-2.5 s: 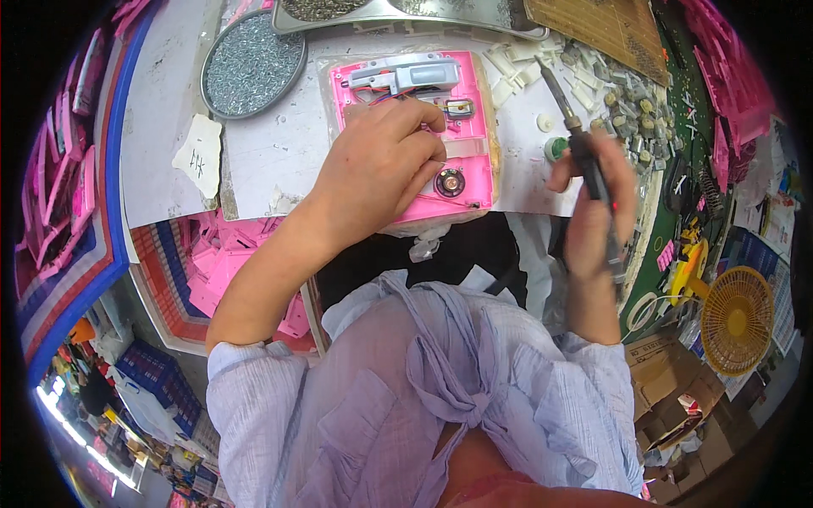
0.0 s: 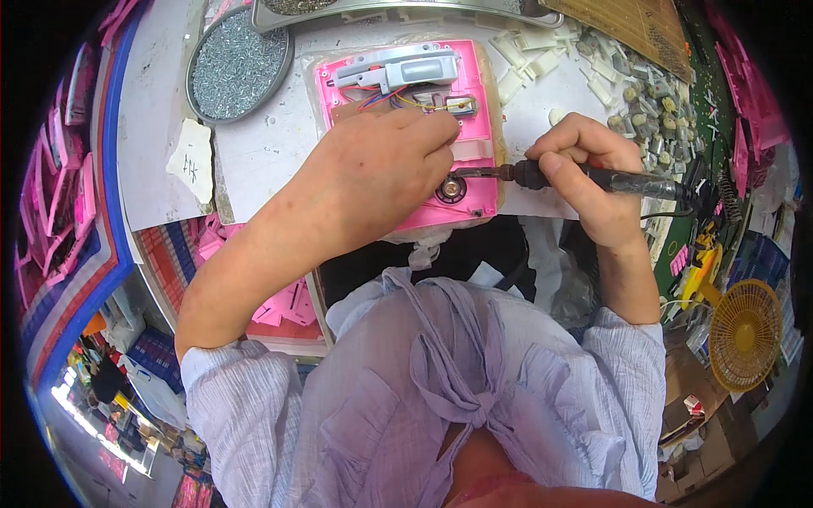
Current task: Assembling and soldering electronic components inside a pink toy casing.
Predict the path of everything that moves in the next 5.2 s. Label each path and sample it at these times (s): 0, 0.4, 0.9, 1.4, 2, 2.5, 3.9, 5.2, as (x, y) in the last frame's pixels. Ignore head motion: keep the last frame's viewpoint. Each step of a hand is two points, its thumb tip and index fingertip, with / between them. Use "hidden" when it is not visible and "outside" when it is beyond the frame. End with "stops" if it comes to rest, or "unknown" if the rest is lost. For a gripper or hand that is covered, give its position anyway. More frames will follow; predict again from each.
black soldering iron: (572, 177) (570, 180) (595, 172) (606, 172) (583, 206) (571, 207) (689, 216) (718, 228)
left hand: (413, 174)/(425, 157) (416, 177)/(428, 162) (421, 174)/(430, 160) (426, 170)/(443, 156) (428, 177)/(442, 161) (428, 178)/(442, 162) (444, 203)/(452, 181) (381, 186)/(399, 159)
right hand: (539, 160)/(535, 159) (539, 164)/(535, 162) (592, 161)/(582, 149) (608, 163)/(596, 147) (556, 192)/(556, 179) (544, 212)/(541, 186) (703, 226)/(704, 208) (720, 242)/(717, 228)

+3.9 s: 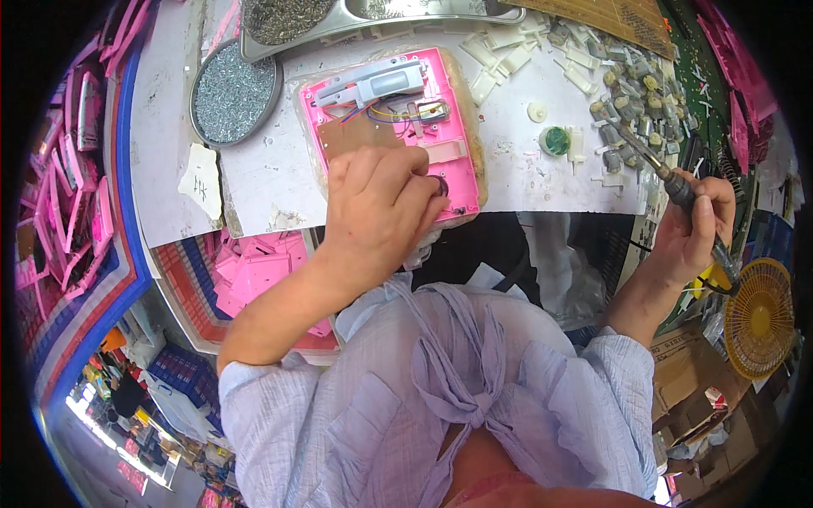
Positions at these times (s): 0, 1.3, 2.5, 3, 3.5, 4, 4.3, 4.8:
black soldering iron: (683, 196) (721, 208) (713, 168) (713, 168) (713, 168) (713, 168) (713, 168) (729, 290)
left hand: (432, 205)/(434, 183) (370, 194)/(382, 166) (389, 208)/(402, 185) (385, 208)/(411, 182) (393, 202)/(410, 179) (404, 192)/(412, 177) stops
right hand: (698, 203)/(697, 185) (725, 223)/(720, 209) (439, 199)/(447, 186) (436, 202)/(446, 185) (435, 202)/(443, 183) (517, 202)/(532, 190) (730, 250)/(722, 241) (752, 288)/(754, 282)

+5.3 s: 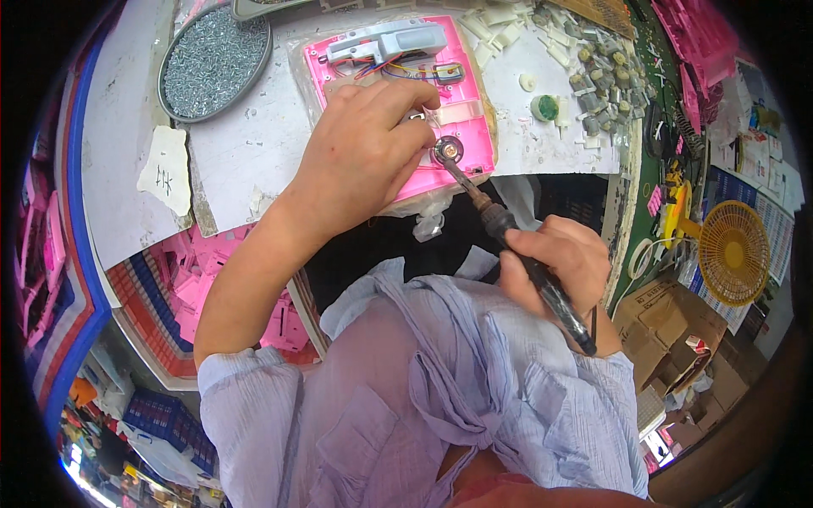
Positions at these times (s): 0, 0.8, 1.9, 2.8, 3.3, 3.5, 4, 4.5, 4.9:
black soldering iron: (514, 243) (505, 237) (516, 242) (527, 227) (577, 171) (481, 134) (458, 124) (490, 121) (484, 113)
small round black speaker: (448, 150) (448, 150) (442, 162) (459, 154) (449, 154) (449, 154) (447, 151) (461, 148) (467, 140)
left hand: (421, 148)/(419, 139) (421, 145)/(421, 137) (419, 151)/(422, 139) (435, 168)/(441, 155) (395, 156)/(413, 138) (407, 149)/(421, 134) (411, 152)/(422, 138) (416, 146)/(433, 131) (424, 144)/(429, 134)
right hand: (502, 252)/(515, 234) (491, 245)/(503, 229) (504, 254)/(518, 236) (516, 234)/(535, 219) (541, 198)/(567, 163) (474, 178)/(485, 132) (458, 168)/(455, 121) (466, 159)/(482, 117) (474, 164)/(482, 107)

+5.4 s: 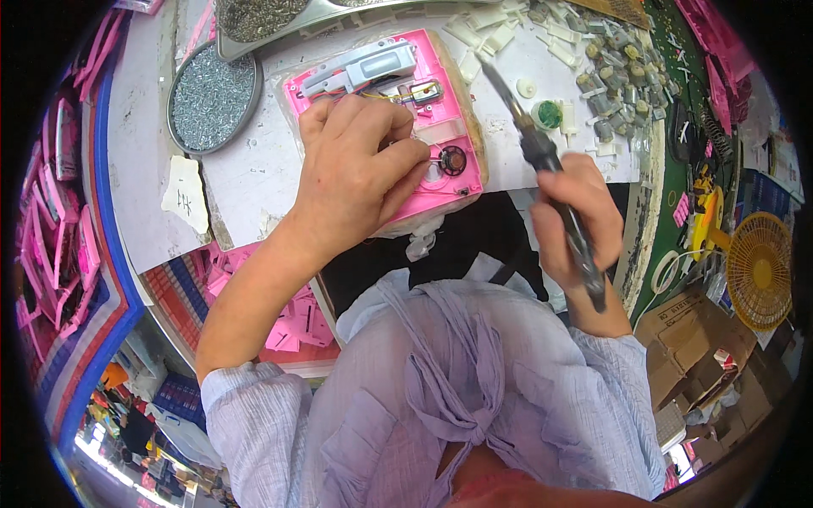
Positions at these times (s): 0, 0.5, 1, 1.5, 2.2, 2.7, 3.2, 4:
black soldering iron: (550, 174) (530, 244) (521, 249) (518, 247) (514, 248) (513, 247) (515, 251) (519, 252)
right hand: (514, 203)/(534, 172) (518, 256)/(526, 240) (510, 260)/(516, 246) (507, 260)/(512, 246) (505, 260)/(509, 247) (503, 260)/(507, 246) (505, 263)/(509, 249) (509, 263)/(516, 249)

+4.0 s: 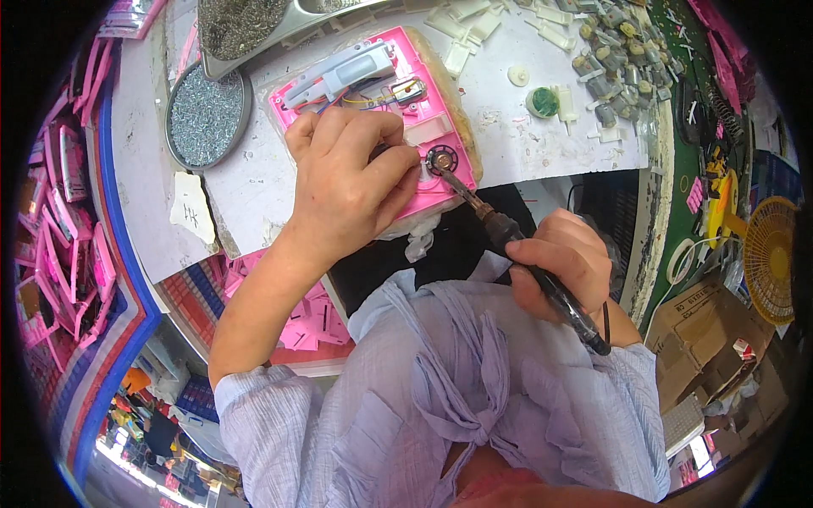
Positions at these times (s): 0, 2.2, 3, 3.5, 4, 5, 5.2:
black soldering iron: (518, 249) (448, 135) (441, 136) (442, 135) (446, 139) (536, 126) (545, 127)
small round black speaker: (442, 161) (434, 166) (426, 168) (427, 167) (428, 167) (429, 165) (424, 160)
left hand: (409, 170)/(411, 159) (402, 174)/(400, 162) (397, 178)/(399, 161) (398, 175)/(398, 159) (398, 189)/(398, 172) (430, 182)/(421, 163) (426, 174)/(416, 156)
right hand: (509, 260)/(512, 247) (451, 178)/(428, 138) (442, 182)/(413, 139) (443, 182)/(415, 138) (442, 187)/(416, 143) (492, 169)/(512, 129) (500, 168)/(528, 127)

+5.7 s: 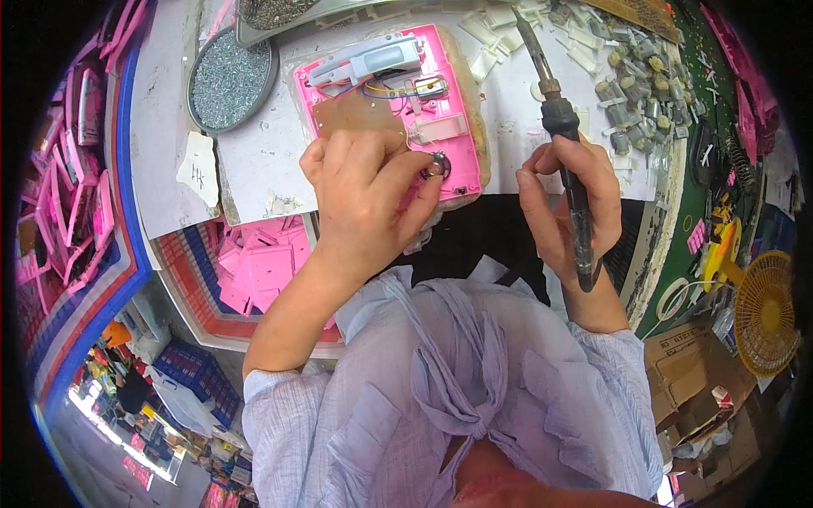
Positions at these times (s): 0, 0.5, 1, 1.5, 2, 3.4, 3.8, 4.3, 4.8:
black soldering iron: (565, 140) (575, 137) (613, 153) (599, 171) (570, 165) (742, 163) stops
left hand: (428, 180)/(424, 160) (424, 180)/(417, 166) (408, 162)/(420, 142) (409, 168)/(416, 147) (407, 170)/(417, 148) (375, 167)/(380, 141) (399, 161)/(417, 137) (399, 170)/(417, 148) (381, 186)/(402, 157)
right hand: (519, 174)/(550, 136) (526, 177)/(561, 135) (622, 185)/(619, 141) (606, 191)/(603, 157) (570, 172)/(569, 150) (740, 220)/(734, 200) (482, 191)/(491, 168) (446, 179)/(449, 168) (486, 171)/(484, 144)

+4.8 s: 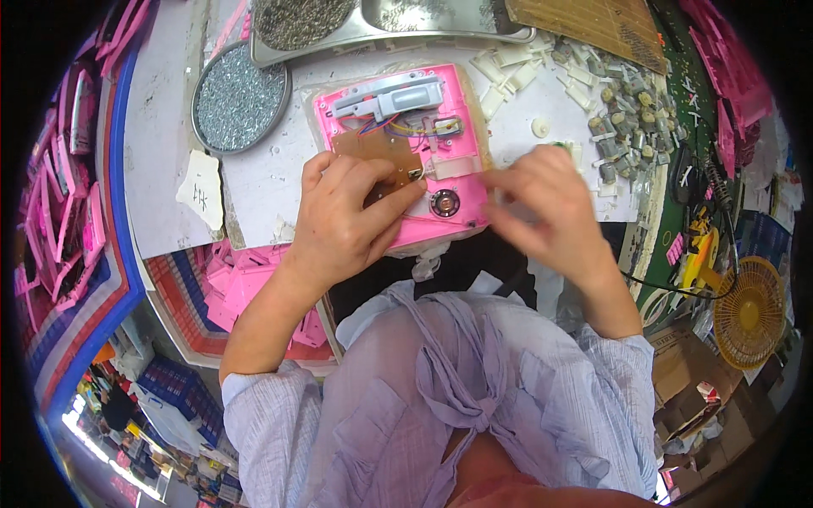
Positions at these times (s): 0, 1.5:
left hand: (395, 214)/(419, 189) (434, 143)/(449, 120)
right hand: (496, 204)/(496, 180) (467, 128)/(480, 122)

